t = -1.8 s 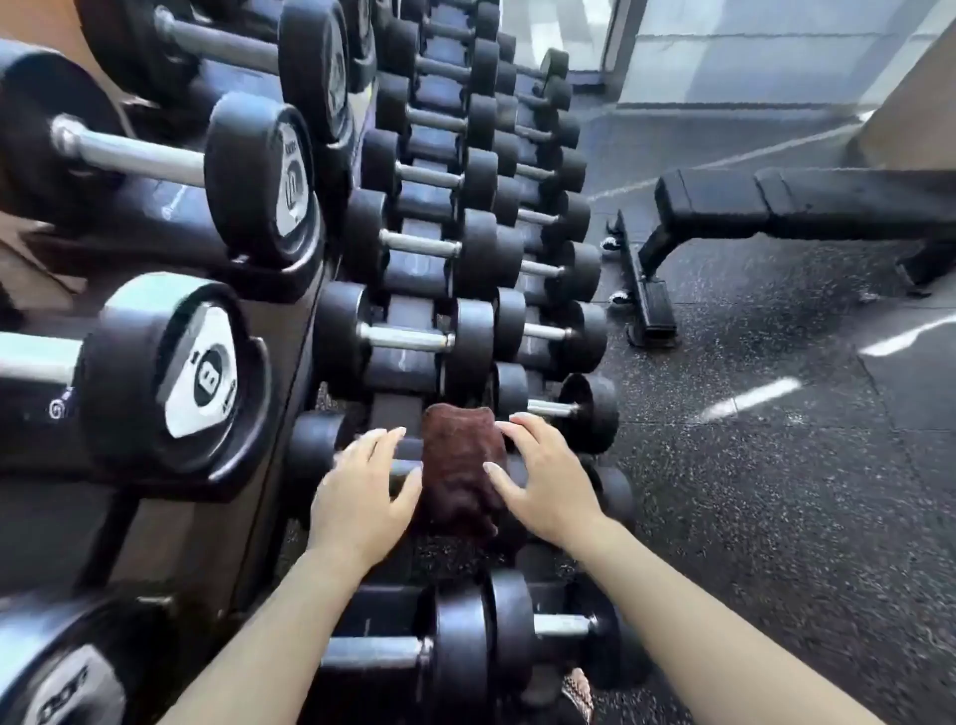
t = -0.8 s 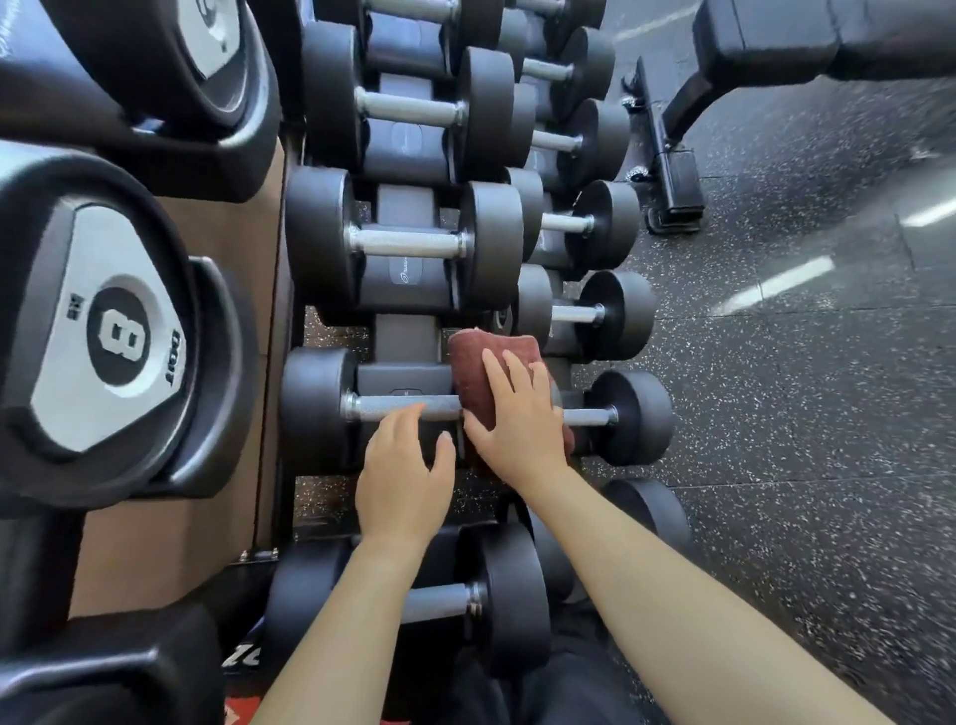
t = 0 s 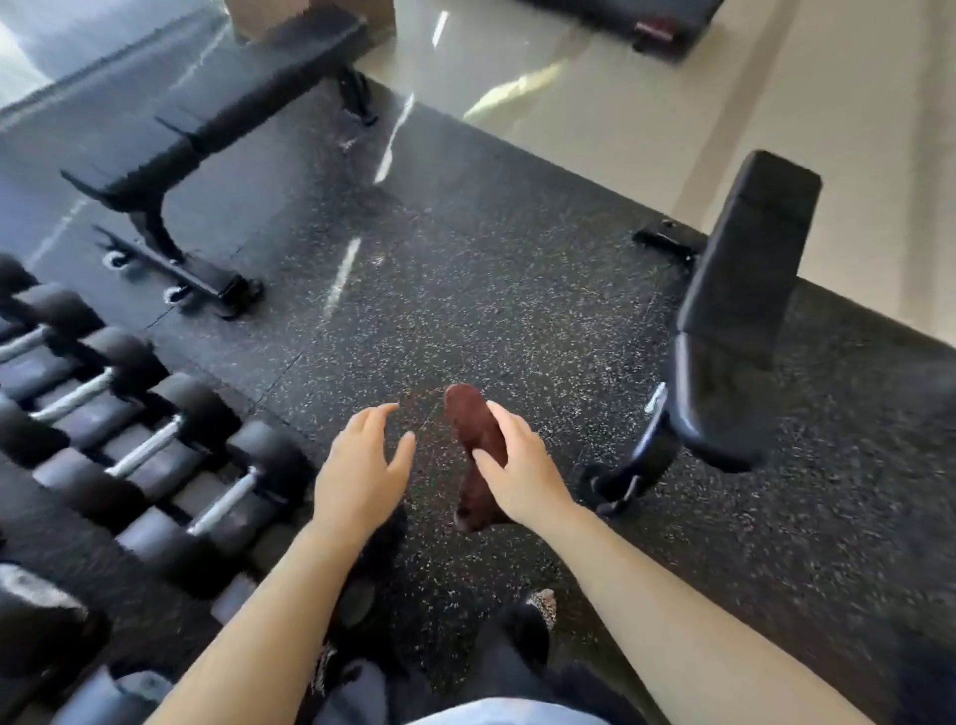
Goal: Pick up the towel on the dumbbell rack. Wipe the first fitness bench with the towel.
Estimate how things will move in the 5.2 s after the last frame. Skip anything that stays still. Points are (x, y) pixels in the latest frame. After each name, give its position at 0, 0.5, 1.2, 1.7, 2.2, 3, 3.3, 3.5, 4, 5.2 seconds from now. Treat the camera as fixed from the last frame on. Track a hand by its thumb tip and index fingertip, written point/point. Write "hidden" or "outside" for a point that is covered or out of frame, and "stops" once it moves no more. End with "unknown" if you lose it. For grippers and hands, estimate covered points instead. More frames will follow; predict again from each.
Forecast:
maroon towel: (476, 454) (787, 446) (768, 431) (772, 424) (770, 421) (777, 417) (770, 423) (773, 426) (773, 403) (769, 402)
left hand: (411, 433)/(394, 403) (755, 408)/(740, 381) (732, 393)/(727, 381) (730, 393)/(729, 379) (729, 393)/(728, 380) (732, 391)/(728, 380) (730, 392)/(729, 379) (732, 392)/(729, 379) (729, 393)/(728, 381) (734, 392)/(720, 376)
right hand: (475, 442)/(488, 395) (790, 439)/(809, 410) (754, 415)/(774, 407) (757, 409)/(779, 401) (762, 396)/(780, 390) (750, 396)/(774, 389) (754, 396)/(765, 391) (757, 405)/(766, 402) (764, 382)/(771, 376) (749, 375)/(754, 370)

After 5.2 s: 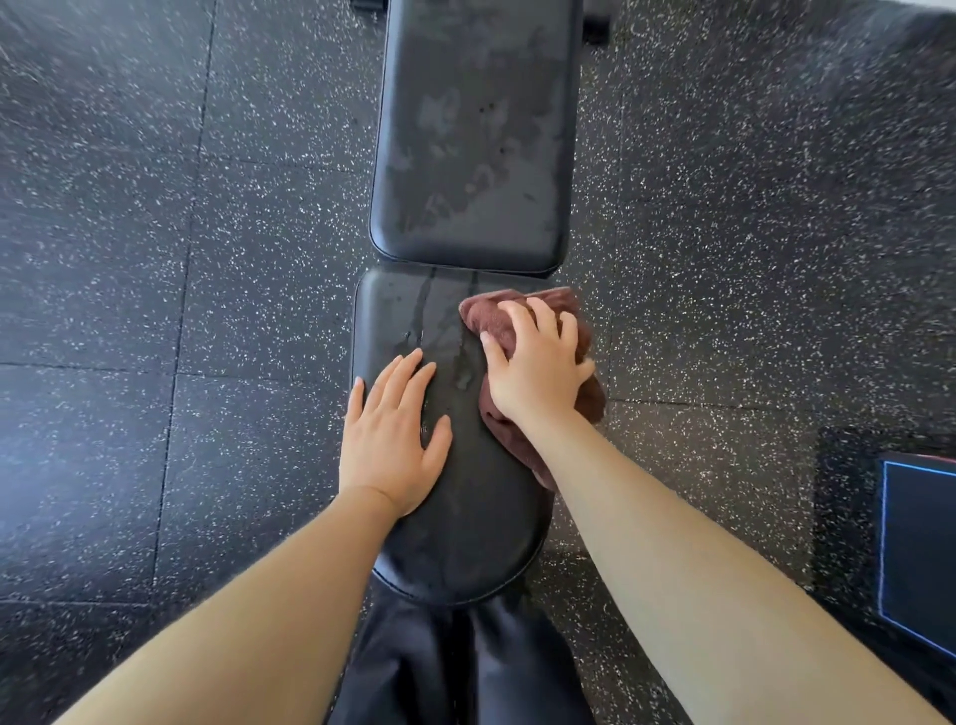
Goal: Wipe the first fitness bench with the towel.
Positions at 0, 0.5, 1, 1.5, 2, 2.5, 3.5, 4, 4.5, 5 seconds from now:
maroon towel: (533, 377) (537, 380) (506, 328) (501, 333) (494, 324) (433, 317) (414, 383) (405, 400) (417, 396) (439, 479)
left hand: (444, 416)/(428, 366) (448, 413)/(415, 376) (451, 408)/(416, 373) (449, 414)/(419, 379) (448, 409)/(410, 376) (414, 439)/(359, 429) (412, 492)/(364, 490) (398, 504)/(347, 527) (398, 503)/(349, 527) (434, 621)/(391, 613)
right hand: (486, 334)/(502, 306) (487, 376)/(486, 338) (454, 340)/(440, 302) (444, 340)/(432, 310) (469, 376)/(432, 310) (377, 335)/(351, 301) (384, 419)/(354, 396) (374, 441)/(352, 412) (394, 429)/(369, 402) (407, 525)/(371, 504)

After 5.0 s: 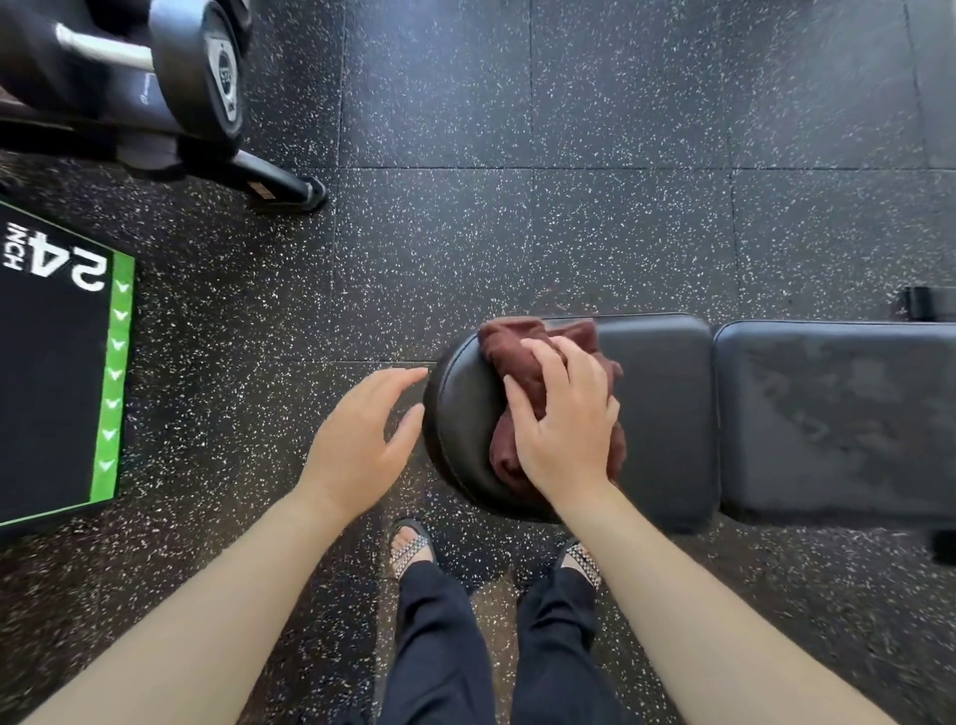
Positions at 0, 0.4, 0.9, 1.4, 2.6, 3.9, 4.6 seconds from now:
maroon towel: (553, 404) (465, 393) (580, 480) (681, 466) (762, 399) (843, 355) (797, 347)
left hand: (419, 407)/(424, 366) (347, 398)/(359, 365) (491, 392)/(506, 367) (582, 399)/(591, 368) (685, 320)/(662, 315) (708, 316)/(685, 333) (706, 318)/(688, 335)
right hand: (510, 376)/(523, 342) (406, 373)/(415, 345) (564, 459)/(583, 433) (661, 450)/(682, 414) (734, 372)/(750, 348) (816, 333)/(819, 315) (752, 312)/(749, 301)

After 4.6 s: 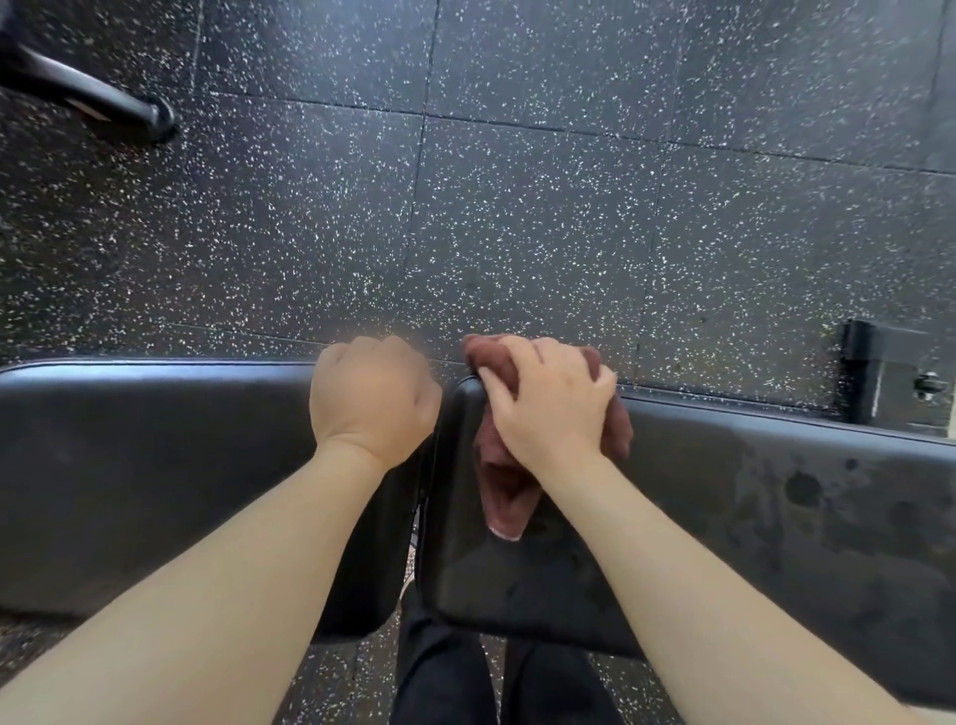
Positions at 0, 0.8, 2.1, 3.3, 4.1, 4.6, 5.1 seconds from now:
maroon towel: (541, 422) (552, 456) (543, 615) (688, 599) (713, 470) (802, 488) (827, 478)
left hand: (421, 369)/(413, 384) (422, 367)/(408, 377) (381, 503)/(393, 452) (572, 469)/(579, 417) (570, 469)/(572, 417) (619, 445)/(602, 395) (656, 402)/(648, 392)
right hand: (489, 368)/(502, 349) (508, 431)/(520, 388) (490, 614)/(509, 587) (636, 583)/(646, 557) (682, 425)/(690, 400) (770, 451)/(784, 427) (790, 440)/(804, 417)

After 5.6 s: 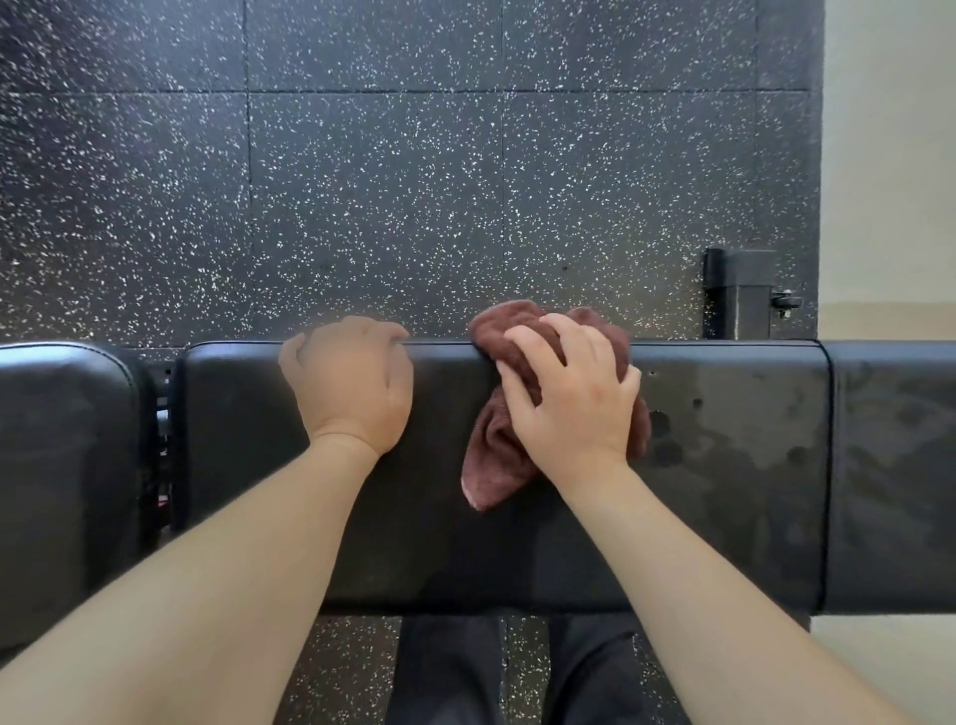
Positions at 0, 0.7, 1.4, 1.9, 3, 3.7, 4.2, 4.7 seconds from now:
maroon towel: (550, 399) (655, 395) (686, 384) (683, 469) (636, 594) (685, 600) (797, 531) (809, 520)
left hand: (392, 343)/(399, 337) (544, 342)/(537, 339) (543, 339)/(535, 334) (539, 336)/(528, 321) (468, 516)/(477, 464) (490, 519)/(478, 461) (626, 510)/(621, 454) (677, 392)/(673, 338)
right hand: (508, 367)/(516, 339) (612, 335)/(625, 319) (650, 339)/(661, 319) (639, 457)/(651, 430) (584, 574)/(597, 548) (634, 599)/(642, 575) (773, 488)/(777, 455) (777, 471)/(780, 442)

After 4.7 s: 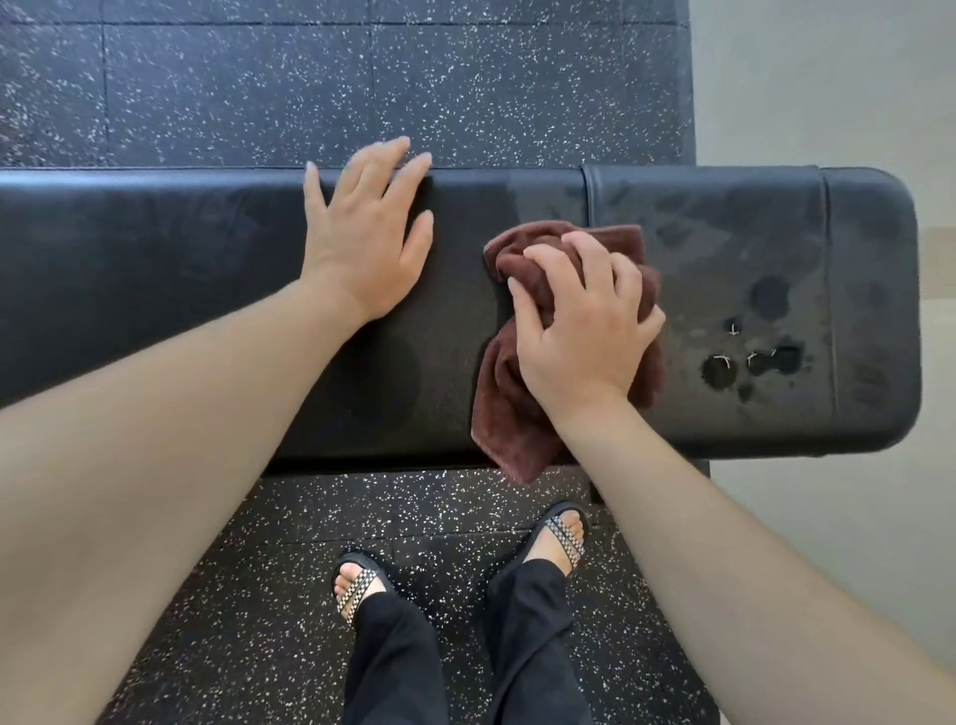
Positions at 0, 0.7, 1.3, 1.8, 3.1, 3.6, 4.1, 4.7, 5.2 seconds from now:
maroon towel: (562, 341) (552, 235) (566, 208) (593, 214) (730, 228) (769, 236) (731, 235) (749, 373) (724, 411)
left hand: (422, 213)/(419, 158) (427, 195)/(425, 169) (425, 197)/(421, 172) (423, 195)/(420, 166) (571, 154)/(563, 173) (568, 155)/(560, 173) (567, 152)/(554, 167) (554, 325)/(549, 266) (557, 326)/(549, 270)
right hand: (518, 283)/(529, 259) (506, 177)/(516, 159) (520, 151)/(533, 140) (556, 155)/(563, 135) (685, 184)/(692, 170) (745, 187)/(748, 178) (684, 197)/(691, 183) (707, 343)/(709, 326) (674, 406)/(675, 384)

